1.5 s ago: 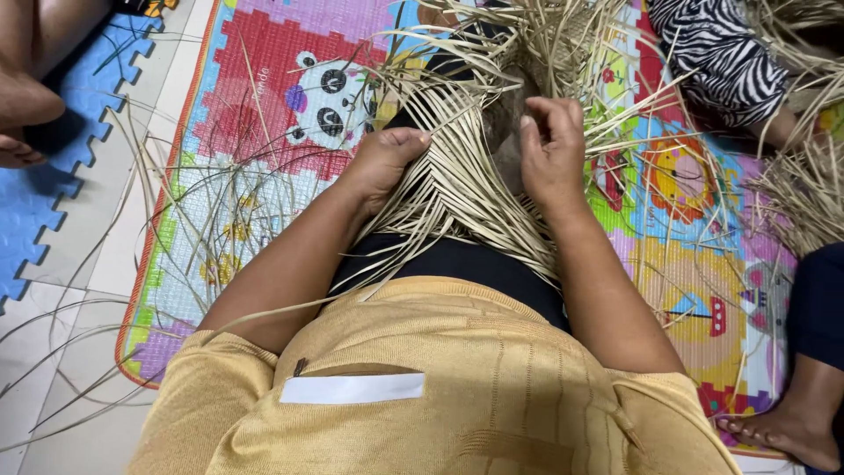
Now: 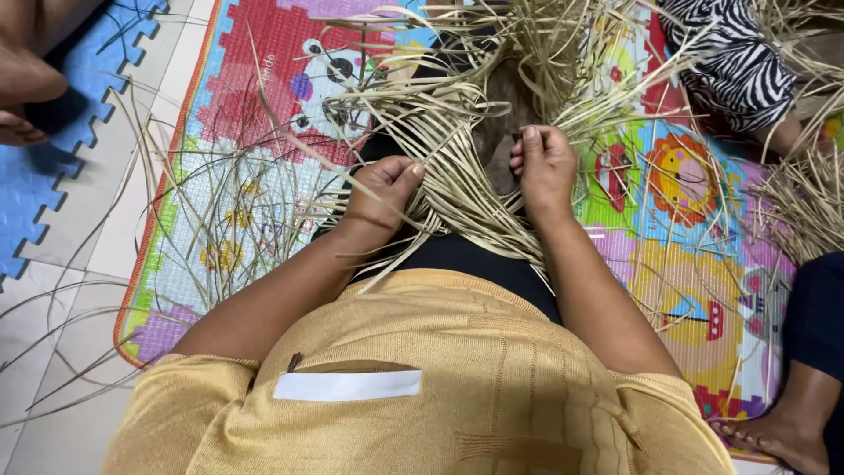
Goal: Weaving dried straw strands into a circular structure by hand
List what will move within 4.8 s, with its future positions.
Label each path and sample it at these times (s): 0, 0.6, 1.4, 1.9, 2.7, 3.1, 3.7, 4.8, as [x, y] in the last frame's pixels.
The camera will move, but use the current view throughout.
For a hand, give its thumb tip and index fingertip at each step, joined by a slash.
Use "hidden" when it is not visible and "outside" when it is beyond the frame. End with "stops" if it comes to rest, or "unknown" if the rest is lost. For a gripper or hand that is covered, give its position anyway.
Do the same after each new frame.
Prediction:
left hand: [418, 168]/[423, 169] [422, 167]/[427, 164] [426, 163]/[436, 161] [430, 166]/[441, 168] [431, 169]/[441, 169] [427, 162]/[435, 161] stops
right hand: [535, 128]/[527, 129] [433, 242]/[413, 235] [462, 159]/[466, 137] [444, 152]/[434, 150] [433, 166]/[439, 158] [442, 183]/[442, 173] [436, 157]/[430, 150] [432, 122]/[428, 115]

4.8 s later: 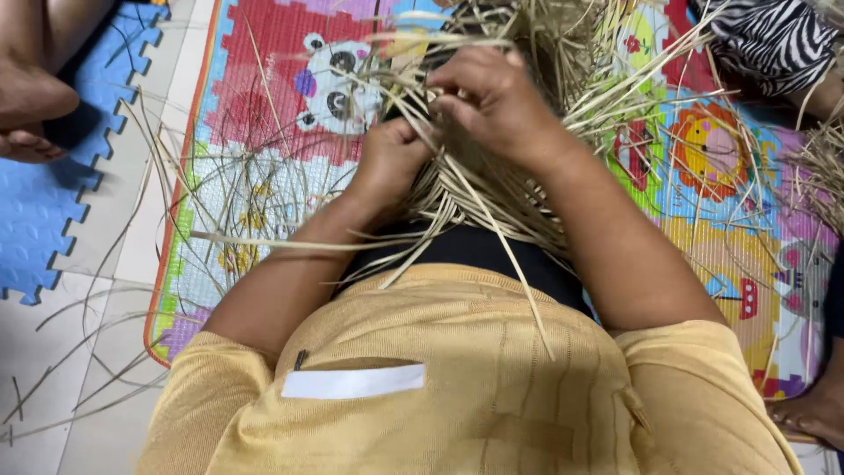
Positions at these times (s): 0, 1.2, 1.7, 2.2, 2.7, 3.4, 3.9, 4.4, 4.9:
left hand: [435, 140]/[439, 144] [443, 136]/[447, 132] [447, 129]/[447, 127] [447, 133]/[446, 135] [442, 128]/[443, 130] [443, 120]/[443, 124] [442, 118]/[444, 115] [449, 119]/[448, 123] [441, 123]/[443, 121]
right hand: [437, 107]/[433, 99] [423, 87]/[424, 93] [459, 114]/[459, 108] [443, 94]/[441, 97] [469, 130]/[463, 118] [465, 154]/[468, 154] [467, 136]/[481, 135] [488, 102]/[493, 102] [459, 82]/[466, 85]

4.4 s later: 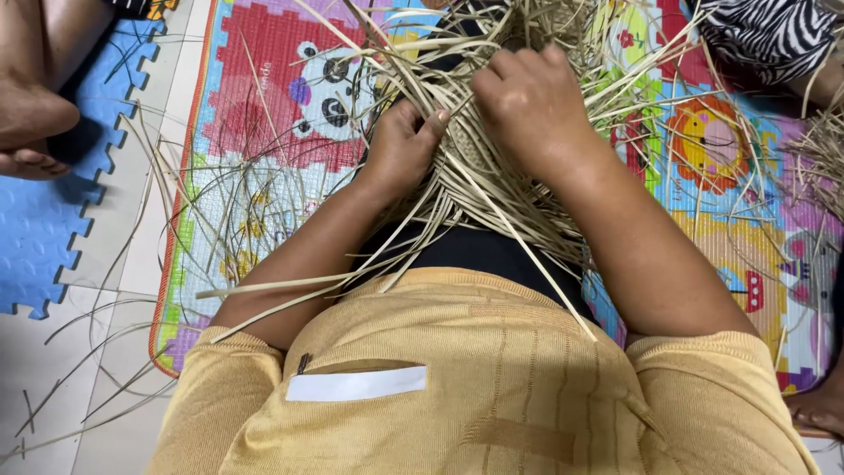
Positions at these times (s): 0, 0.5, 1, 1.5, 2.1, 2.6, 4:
left hand: [445, 120]/[444, 125] [437, 125]/[439, 123] [432, 117]/[437, 120] [423, 114]/[425, 117] [430, 113]/[433, 117] [432, 114]/[436, 119] [437, 112]/[442, 122]
right hand: [482, 102]/[487, 101] [451, 83]/[458, 86] unknown

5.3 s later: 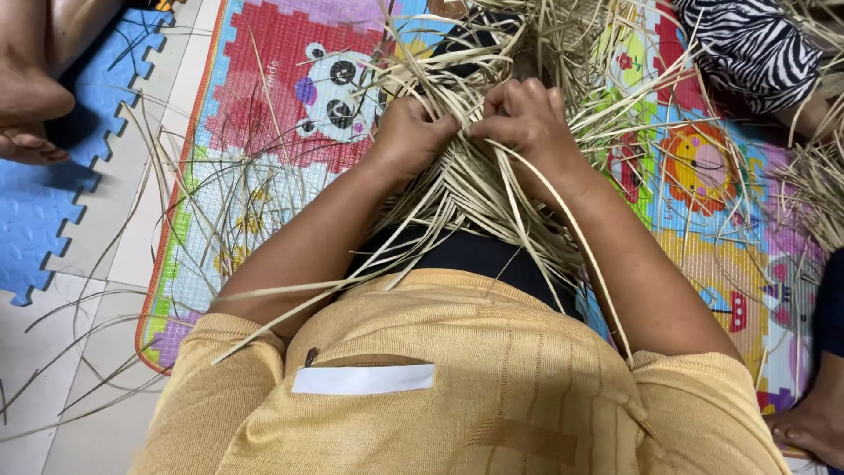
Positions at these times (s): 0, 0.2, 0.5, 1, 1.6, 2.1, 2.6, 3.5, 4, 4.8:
partly woven straw piece: [477, 150] [480, 149] [480, 147] [480, 147] [486, 144] [479, 150] [485, 146] [492, 148] [493, 152] [496, 141]
left hand: [451, 127]/[451, 126] [452, 130]/[455, 134] [458, 111]/[449, 118] [456, 118]/[453, 119] [457, 119]/[455, 118] [451, 126]/[454, 119] [459, 109]/[459, 114] [467, 115]/[471, 111] [483, 108]/[470, 114] [480, 86]/[471, 106]
right hand: [479, 133]/[469, 138] [458, 96]/[452, 101] [477, 70]/[476, 95] [471, 130]/[472, 129] [474, 95]/[474, 102] [483, 126]/[480, 135] [480, 90]/[478, 89] [481, 42]/[482, 38] [490, 87]/[492, 88] [532, 94]/[531, 94]

